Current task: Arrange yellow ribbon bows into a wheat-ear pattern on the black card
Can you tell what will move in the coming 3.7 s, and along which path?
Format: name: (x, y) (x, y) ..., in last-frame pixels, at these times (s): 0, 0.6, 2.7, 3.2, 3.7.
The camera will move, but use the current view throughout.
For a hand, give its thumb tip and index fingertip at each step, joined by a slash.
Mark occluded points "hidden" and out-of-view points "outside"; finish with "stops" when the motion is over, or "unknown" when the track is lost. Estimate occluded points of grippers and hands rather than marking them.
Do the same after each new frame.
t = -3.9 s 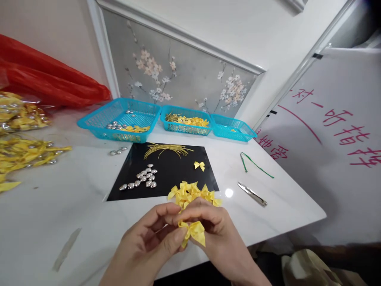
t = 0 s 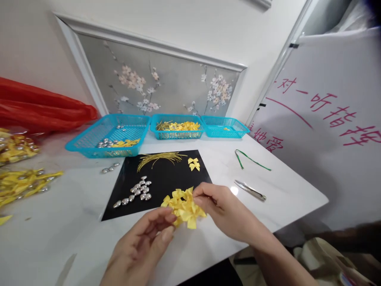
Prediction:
yellow ribbon bow: (189, 211) (186, 217) (197, 172) stops
yellow ribbon bow: hidden hidden hidden (213, 199) (191, 228)
right hand: (197, 197)/(196, 208) (186, 213)/(191, 227) (201, 163)/(205, 166) (224, 201)/(219, 204) (209, 233)/(193, 235)

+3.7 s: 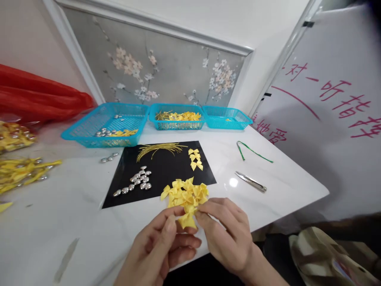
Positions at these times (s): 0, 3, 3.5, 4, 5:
yellow ribbon bow: (188, 218) (198, 168) stops
yellow ribbon bow: hidden hidden (200, 189) (189, 199) (174, 220)
right hand: (207, 222)/(190, 224) (202, 166)/(192, 168) (206, 187)/(207, 191) (198, 193)/(199, 200) (179, 229)/(174, 227)

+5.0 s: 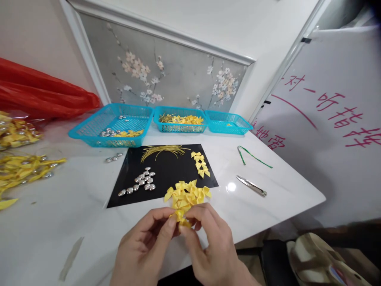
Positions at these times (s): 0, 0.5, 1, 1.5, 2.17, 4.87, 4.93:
yellow ribbon bow: (182, 218) (183, 222) (180, 225) (184, 231) (180, 221) hidden hidden
bunch of gold wire stems: (164, 150) (164, 150) (164, 150) (164, 150) (164, 150) (155, 151) (156, 149)
left hand: (175, 217)/(174, 214) (175, 218)/(170, 208) (183, 225)/(177, 214) (180, 228)/(170, 203) (179, 224)/(174, 207) unknown
right hand: (187, 227)/(183, 225) (191, 211)/(189, 229) (192, 217)/(191, 227) (187, 220)/(191, 230) (197, 208)/(189, 224) (165, 148)/(167, 145) (167, 147)/(168, 145)

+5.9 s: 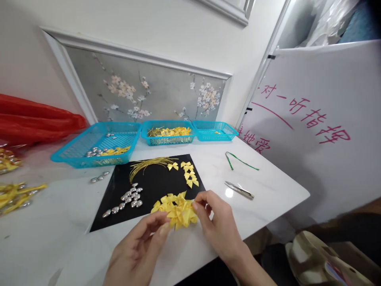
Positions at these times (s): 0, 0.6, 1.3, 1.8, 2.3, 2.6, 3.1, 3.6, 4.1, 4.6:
yellow ribbon bow: (186, 211) (175, 237) (176, 245) (169, 241) (169, 239) (186, 187) (175, 173) (174, 175) stops
right hand: (198, 203)/(196, 209) (197, 217)/(189, 210) (179, 231)/(178, 236) (174, 233)/(179, 246) (177, 230)/(175, 237) (191, 183)/(191, 189) (177, 169)/(180, 168) (182, 172)/(183, 173) (184, 180)/(177, 183) (171, 176)/(169, 174)

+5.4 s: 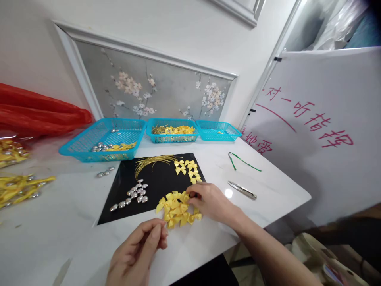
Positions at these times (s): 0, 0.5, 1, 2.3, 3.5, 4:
yellow ribbon bow: (185, 198) (185, 200) (173, 225) (174, 239) (175, 238) hidden
left hand: (162, 228)/(163, 228) (161, 226)/(161, 220) (175, 230)/(176, 226) (169, 232)/(164, 225) unknown
right hand: (194, 199)/(187, 199) (196, 200)/(194, 205) (182, 224)/(178, 219) (175, 233)/(181, 242) (189, 244)/(181, 263) (206, 222)/(197, 218)

